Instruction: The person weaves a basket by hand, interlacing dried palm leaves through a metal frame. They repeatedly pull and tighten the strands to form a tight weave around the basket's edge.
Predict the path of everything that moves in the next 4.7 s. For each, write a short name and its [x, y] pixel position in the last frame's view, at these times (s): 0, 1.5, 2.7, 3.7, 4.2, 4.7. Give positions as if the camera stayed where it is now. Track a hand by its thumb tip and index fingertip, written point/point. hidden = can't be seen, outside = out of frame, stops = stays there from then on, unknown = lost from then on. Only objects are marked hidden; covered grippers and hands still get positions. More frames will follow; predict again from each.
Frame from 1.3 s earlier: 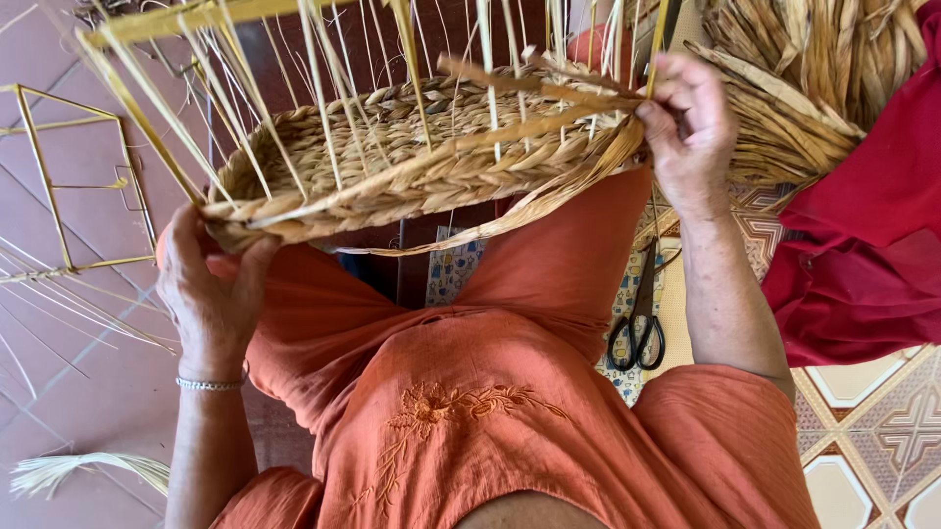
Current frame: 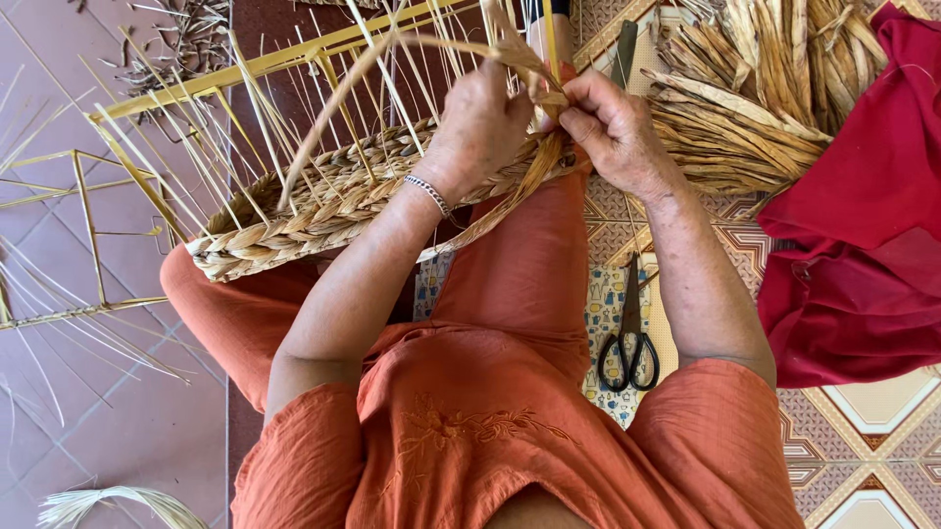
woven basket on a metal frame: [368, 169] [356, 167] [337, 172] [335, 169] [354, 156] [349, 155]
left hand: [518, 87]/[510, 54] [476, 137]/[485, 117] [459, 145]/[442, 129] [474, 128]/[472, 89] [432, 178]/[480, 154] [430, 178]/[434, 163]
right hand: [560, 112]/[557, 109] [542, 111]/[547, 107] [504, 124]/[506, 116] [529, 114]/[528, 112] [500, 108]/[504, 102] [500, 105]/[515, 113]

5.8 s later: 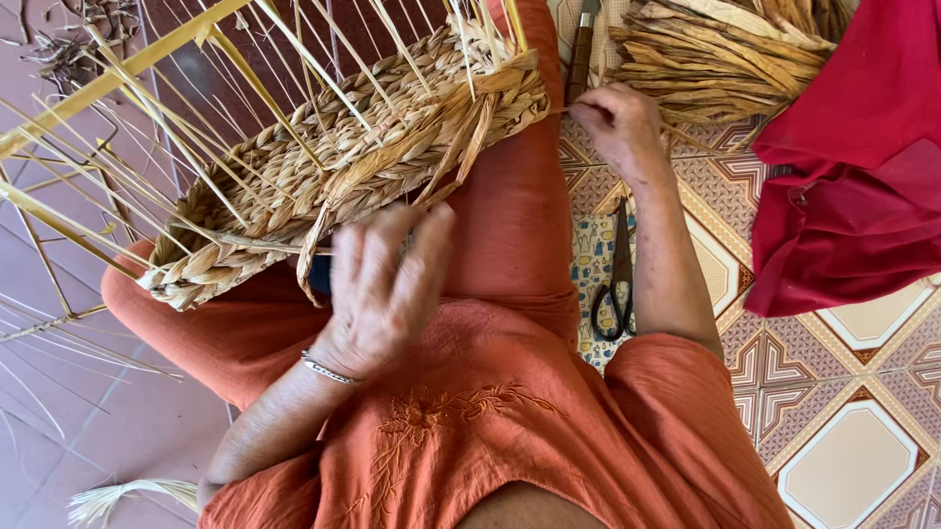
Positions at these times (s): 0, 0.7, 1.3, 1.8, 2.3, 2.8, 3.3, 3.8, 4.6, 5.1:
woven basket on a metal frame: [338, 154] [338, 154] [366, 136] [346, 145] [346, 145] [346, 121] [328, 130] [335, 125] [326, 132] [319, 136]
dried palm leaf strand: [570, 110] [573, 210] [508, 281] [467, 258] [461, 273] [357, 139] [339, 165] [372, 126] hidden hidden
left hand: [437, 240]/[444, 204] [485, 217]/[500, 207] [468, 299]/[467, 298] [466, 274]/[460, 236] [437, 291]/[445, 273] [239, 250]/[218, 238] [483, 71]/[473, 53] [484, 166]/[454, 114] [355, 77]/[332, 28] [406, 68]/[398, 61]
right hand: [571, 111]/[569, 106] [641, 207]/[638, 205] [501, 127]/[539, 38] [487, 264]/[482, 237] [468, 273]/[465, 259] [521, 32]/[513, 18] [510, 60]/[518, 54] [492, 34]/[500, 0] [459, 72]/[459, 57] [472, 75]/[476, 69]

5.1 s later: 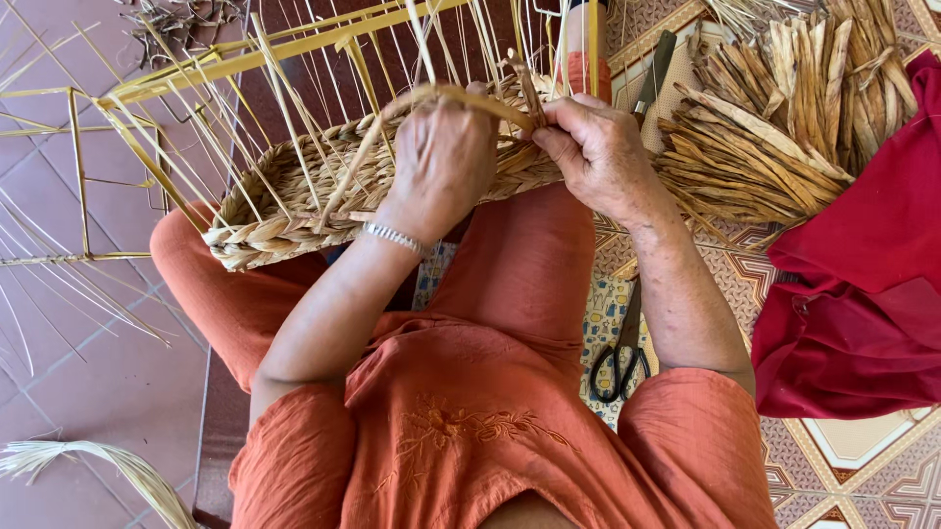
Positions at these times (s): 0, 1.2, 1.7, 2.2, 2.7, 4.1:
woven basket on a metal frame: [382, 154] [396, 148] [397, 148] [401, 147] [401, 144] [403, 138]
left hand: [480, 115]/[474, 107] [491, 206]/[472, 148] [451, 173]/[463, 162] [474, 185]/[474, 158] [429, 155]/[458, 158] [378, 233]/[383, 202]
right hand: [537, 133]/[540, 129] [521, 109]/[527, 90] [514, 181]/[501, 145] [501, 140]/[504, 129] [501, 133]/[498, 126] [477, 122]/[465, 124]

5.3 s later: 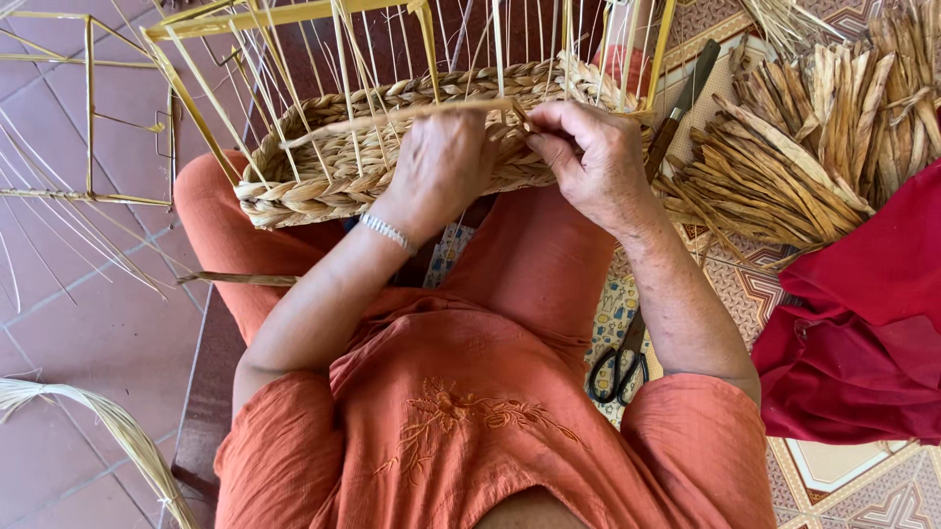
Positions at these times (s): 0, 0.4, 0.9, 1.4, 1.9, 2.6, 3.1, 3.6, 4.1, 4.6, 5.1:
woven basket on a metal frame: [434, 125] [440, 118] [442, 125] [455, 133] [479, 129] [454, 119] [454, 119] [448, 104] stops
long dried palm leaf strand: hidden hidden hidden hidden hidden [617, 195] [359, 175] [284, 140] [246, 160] [271, 160] [277, 160]
left hand: [487, 128]/[479, 98] [475, 170]/[495, 171] [446, 163]/[445, 158] [443, 149]/[428, 157] [452, 156]/[435, 165] [560, 219]/[567, 192] [113, 106]/[155, 104] [163, 129]/[152, 112] [503, 127]/[494, 99] [516, 146]/[491, 111] [463, 166]/[472, 139]
right hand: [526, 133]/[531, 119] [511, 135]/[511, 121] [506, 132]/[513, 139] [671, 129]/[669, 126] [730, 166]/[729, 170] [623, 187]/[639, 186] [556, 160]/[559, 155] [523, 116]/[530, 113] [523, 137]/[536, 129] [521, 85]/[531, 61] [516, 118]/[498, 95]

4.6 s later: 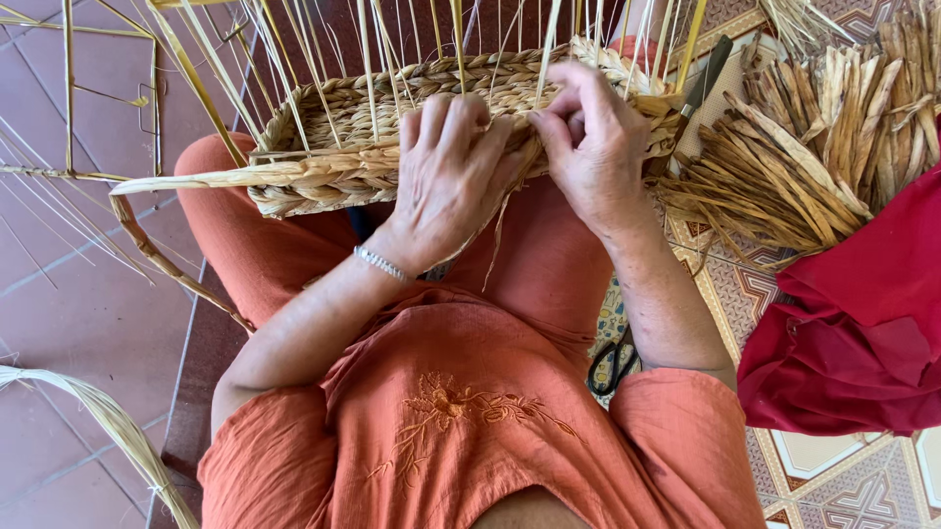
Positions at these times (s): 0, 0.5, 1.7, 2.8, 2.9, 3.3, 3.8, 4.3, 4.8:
long dried palm leaf strand: [272, 175] [278, 174] [256, 210] [268, 248] [269, 249] [345, 245] [294, 242] [277, 72] [277, 57]
left hand: [527, 165]/[504, 130] [471, 182]/[482, 156] [421, 110]/[462, 130] [421, 153]/[426, 148] [421, 171]/[426, 163] [336, 189]/[299, 177] [431, 207]/[434, 186] [446, 167]/[453, 134] [446, 96]/[444, 54]
right hand: [533, 100]/[546, 78] [528, 135]/[511, 112] [511, 116]/[513, 107] [484, 116]/[504, 128] [488, 112]/[511, 131] [493, 101]/[513, 102] [489, 142]/[477, 118] [480, 114]/[497, 105] [475, 115]/[478, 115]

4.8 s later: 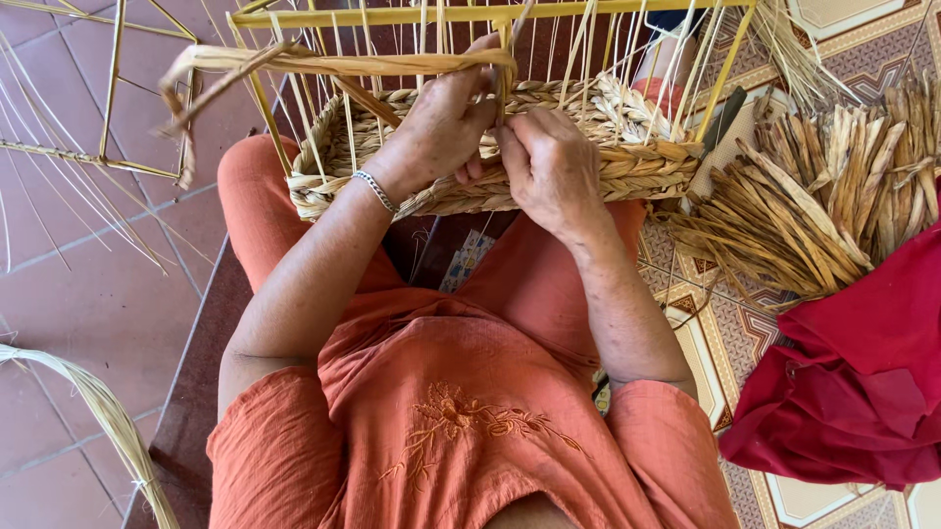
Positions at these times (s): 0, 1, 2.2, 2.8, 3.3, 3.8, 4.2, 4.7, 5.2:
woven basket on a metal frame: [485, 129] [472, 127] [476, 131] [470, 128] [460, 129] [472, 123] [469, 129] [462, 130] [473, 127]
long dried palm leaf strand: [331, 63] [427, 289] [531, 84] [464, 105] [370, 119] [248, 178] [280, 173] [271, 181] [285, 174]
left hand: [484, 115]/[485, 77] [449, 151]/[464, 111] [422, 144]/[431, 152] [395, 254]/[406, 248] [294, 188]/[273, 179] [227, 207]/[223, 204] [430, 213]/[410, 172] [398, 186]/[397, 181] [444, 227]/[454, 206]
right hand: [507, 135]/[510, 135] [521, 107]/[515, 77] [481, 148]/[501, 136] [475, 117]/[484, 111] [481, 113]/[491, 108] [488, 106]/[506, 76] [481, 129]/[473, 123] [482, 177]/[458, 136] [472, 142]/[476, 130]

